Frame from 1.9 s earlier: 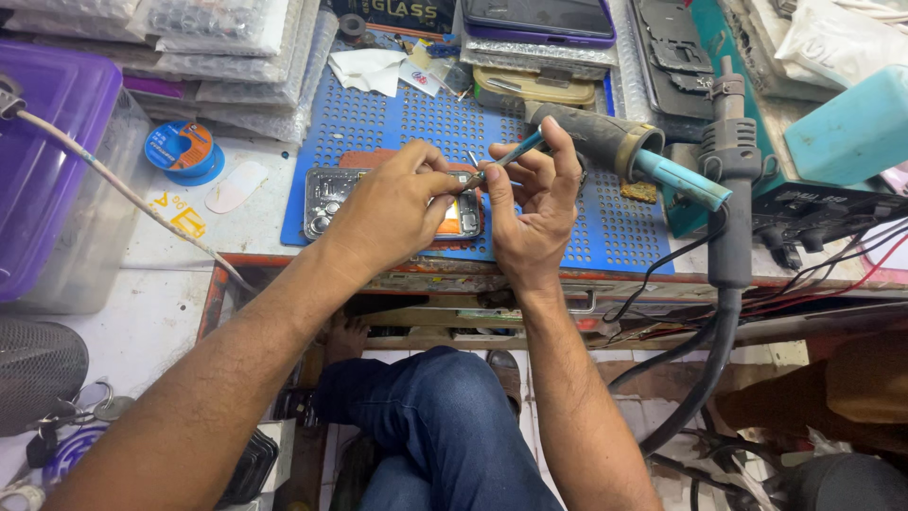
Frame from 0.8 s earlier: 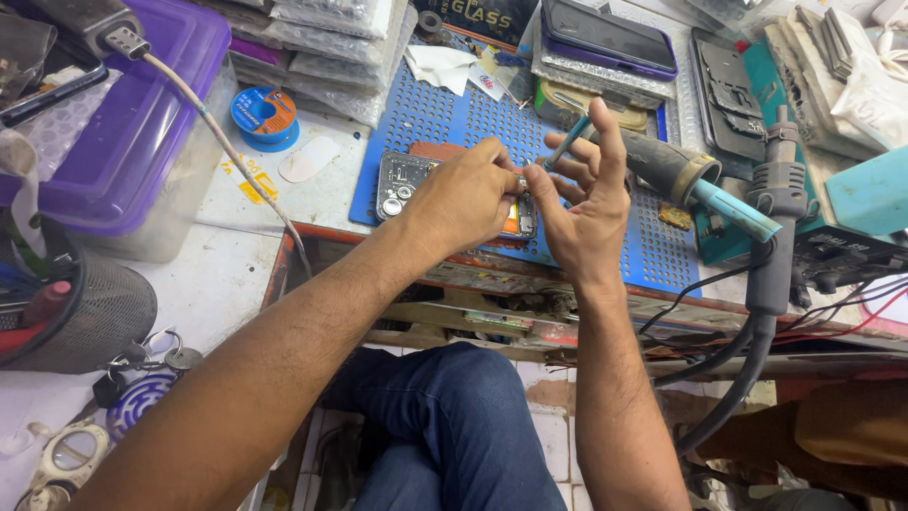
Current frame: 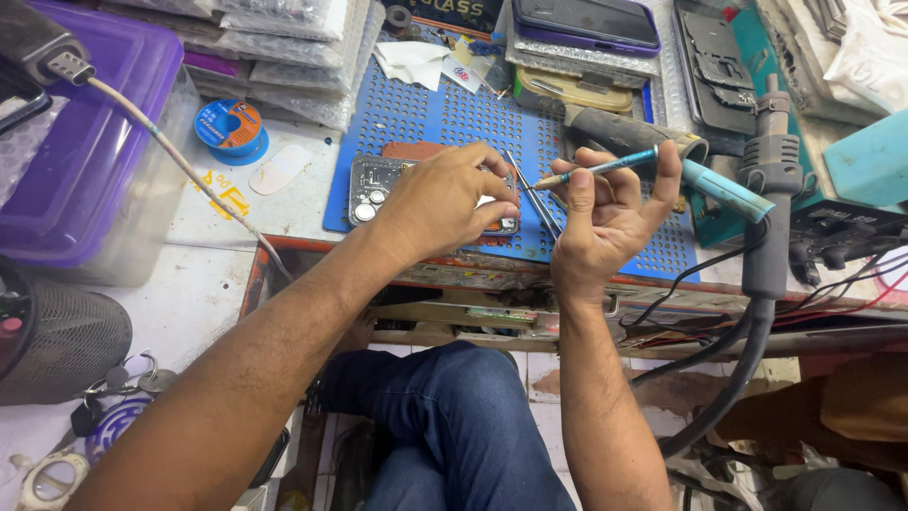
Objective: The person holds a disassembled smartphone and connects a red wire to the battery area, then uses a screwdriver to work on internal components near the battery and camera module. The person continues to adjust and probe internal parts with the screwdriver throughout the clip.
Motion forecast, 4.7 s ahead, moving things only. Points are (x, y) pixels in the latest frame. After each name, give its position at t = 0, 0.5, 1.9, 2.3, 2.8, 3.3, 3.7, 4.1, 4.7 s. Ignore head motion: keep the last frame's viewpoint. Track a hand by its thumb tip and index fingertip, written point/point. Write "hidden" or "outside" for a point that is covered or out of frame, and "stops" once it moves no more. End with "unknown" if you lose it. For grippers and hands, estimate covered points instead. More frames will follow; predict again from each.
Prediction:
blue precision screwdriver: (599, 169) (573, 168) (539, 168) (544, 159) (545, 161) (543, 154) (548, 157) (585, 152) (595, 158)
left hand: (514, 213)/(511, 204) (490, 172)/(504, 169) (496, 241)/(499, 176) (498, 241)/(498, 174) (496, 240)/(499, 174) (496, 240)/(499, 172) (495, 238)/(499, 173) (504, 197)/(507, 181) (511, 204)/(497, 200)
right hand: (581, 175)/(666, 153) (554, 179)/(625, 142) (525, 173)/(568, 116) (530, 174)/(575, 112) (525, 171)/(578, 114) (520, 189)/(579, 122) (518, 180)/(582, 115) (569, 161)/(647, 109) (579, 168)/(658, 120)

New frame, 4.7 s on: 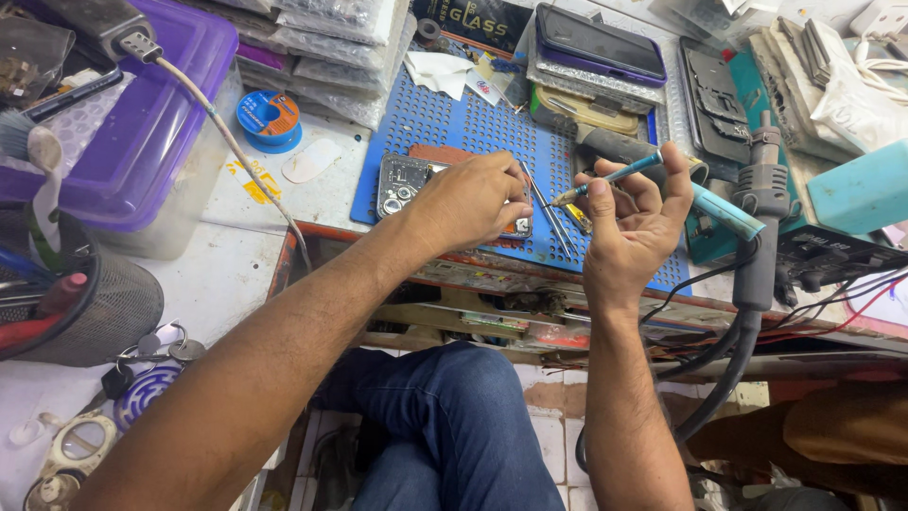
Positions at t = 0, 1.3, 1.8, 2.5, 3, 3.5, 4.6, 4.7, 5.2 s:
blue precision screwdriver: (611, 177) (565, 158) (564, 153) (562, 156) (558, 154) (567, 161) (612, 172) (610, 171) (570, 174)
left hand: (531, 214)/(516, 210) (509, 206)/(519, 173) (505, 204)/(517, 176) (503, 204)/(513, 173) (502, 201)/(512, 169) (503, 201)/(513, 171) (526, 216)/(528, 213) (515, 200)/(528, 193) (504, 209)/(522, 186)
right hand: (597, 185)/(670, 148) (542, 164)/(596, 117) (539, 176)/(600, 118) (533, 178)/(593, 118) (537, 175)/(590, 111) (556, 164)/(604, 119) (594, 180)/(671, 138) (590, 180)/(666, 137) (554, 185)/(614, 135)

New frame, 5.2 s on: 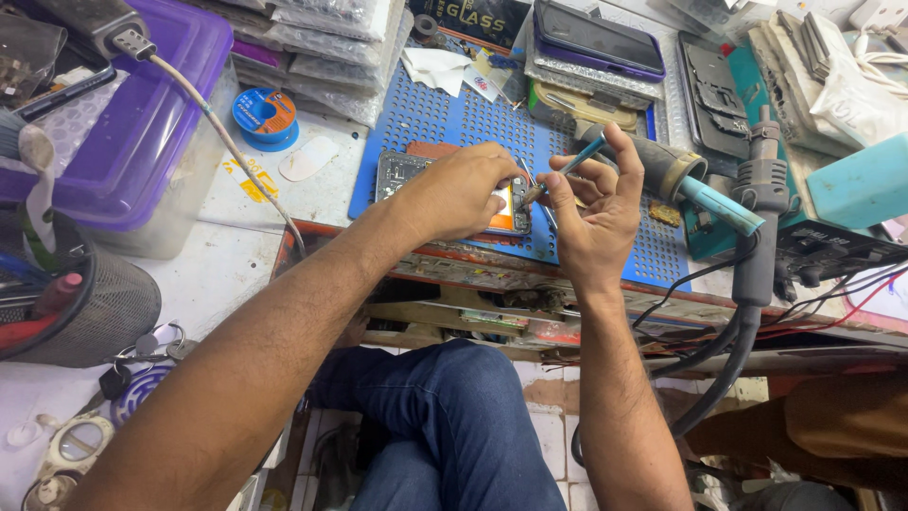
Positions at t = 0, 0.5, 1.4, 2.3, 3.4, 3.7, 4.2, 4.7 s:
right hand: (551, 179)/(612, 128) (533, 182)/(588, 139) (541, 183)/(588, 130) (540, 182)/(595, 124) (542, 174)/(600, 121) (550, 176)/(604, 128) (561, 181)/(617, 134) (563, 182)/(622, 135)

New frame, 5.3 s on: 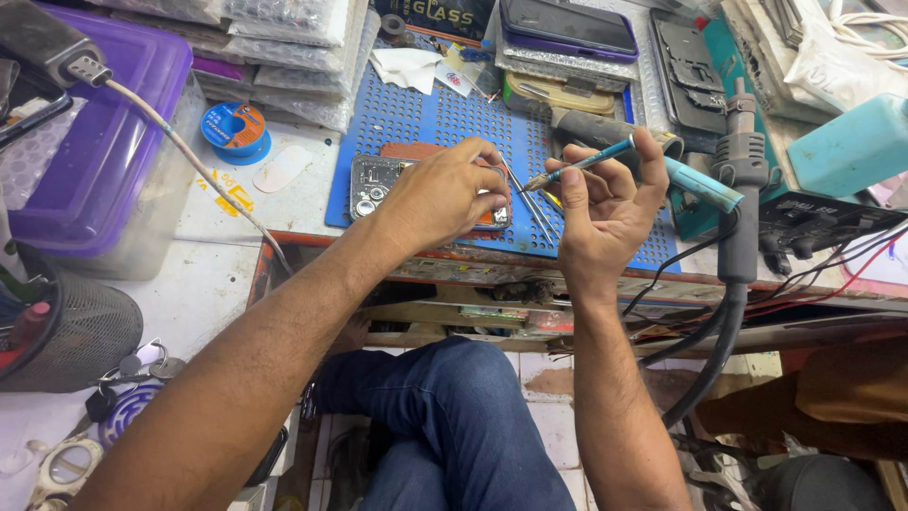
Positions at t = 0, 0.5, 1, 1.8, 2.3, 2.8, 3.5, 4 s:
blue precision screwdriver: (583, 165) (542, 187) (537, 187) (527, 185) (530, 192) (531, 179) (548, 165) (563, 165)
left hand: (505, 206)/(502, 199) (483, 223)/(494, 187) (485, 224)/(493, 189) (482, 229)/(494, 185) (484, 231)/(493, 184) (498, 230)/(497, 186) (509, 221)/(499, 195) (503, 188)/(490, 184)
right hand: (569, 173)/(641, 138) (531, 200)/(582, 151) (523, 200)/(572, 149) (517, 203)/(562, 147) (514, 194)/(558, 150) (516, 191)/(564, 139) (545, 164)/(580, 129) (563, 162)/(607, 134)

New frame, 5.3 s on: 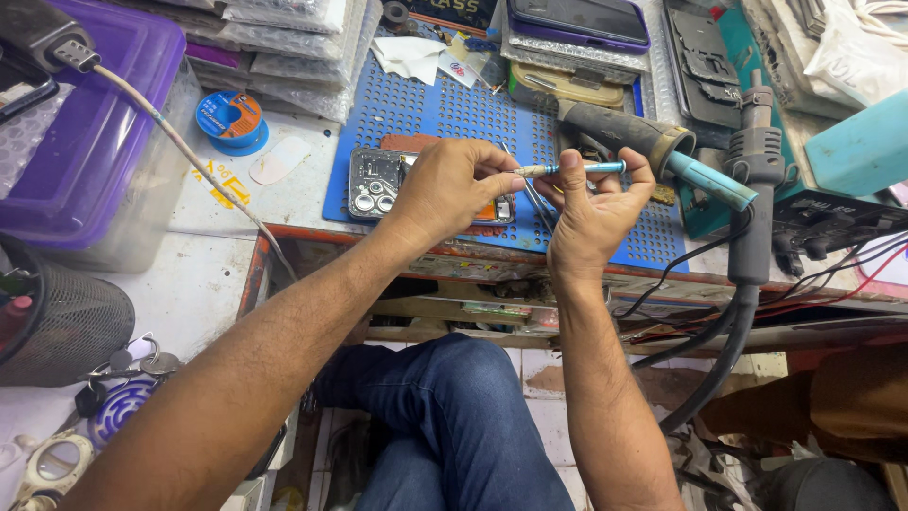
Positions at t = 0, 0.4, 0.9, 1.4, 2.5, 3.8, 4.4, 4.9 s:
blue precision screwdriver: (570, 169) (573, 170) (579, 178) (579, 179) (577, 178) (606, 187) (599, 187) (589, 183)
left hand: (522, 182)/(513, 174) (516, 174)/(513, 171) (448, 130)/(450, 125) (431, 133)/(443, 132) (483, 224)/(494, 152) (509, 205)/(498, 208) (423, 104)/(415, 94) (438, 128)/(439, 113)
right hand: (572, 158)/(623, 146) (579, 156)/(622, 147) (581, 167)/(631, 155) (582, 168)/(633, 155) (580, 168)/(633, 153) (615, 178)/(668, 173) (603, 176)/(661, 166) (594, 175)/(647, 158)

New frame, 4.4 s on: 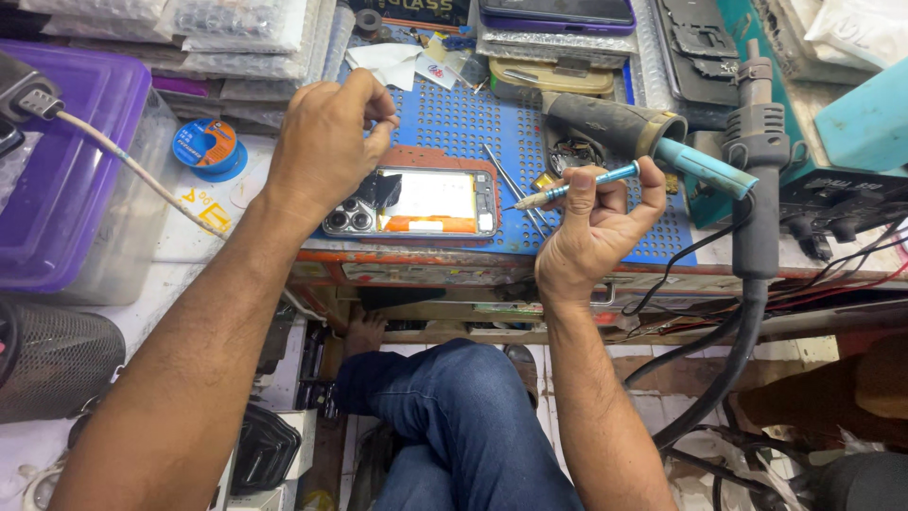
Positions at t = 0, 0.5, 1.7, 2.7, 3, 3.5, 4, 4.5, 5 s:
blue precision screwdriver: (579, 186) (569, 183) (535, 198) (487, 198) (492, 196) (500, 197) (500, 204) (522, 196) (538, 198)
left hand: (391, 118)/(381, 109) (410, 140)/(409, 126) (470, 252)/(466, 226) (459, 251)/(465, 236) (459, 252)/(460, 237) (460, 252)/(459, 238) (460, 252)/(457, 236) (459, 251)/(459, 234) (476, 249)/(471, 232)
right hand: (581, 175)/(643, 159) (572, 175)/(628, 152) (528, 199)/(581, 168) (467, 232)/(510, 176) (469, 230)/(517, 171) (494, 214)/(532, 159) (481, 209)/(530, 162) (516, 208)/(572, 155) (534, 207)/(599, 163)

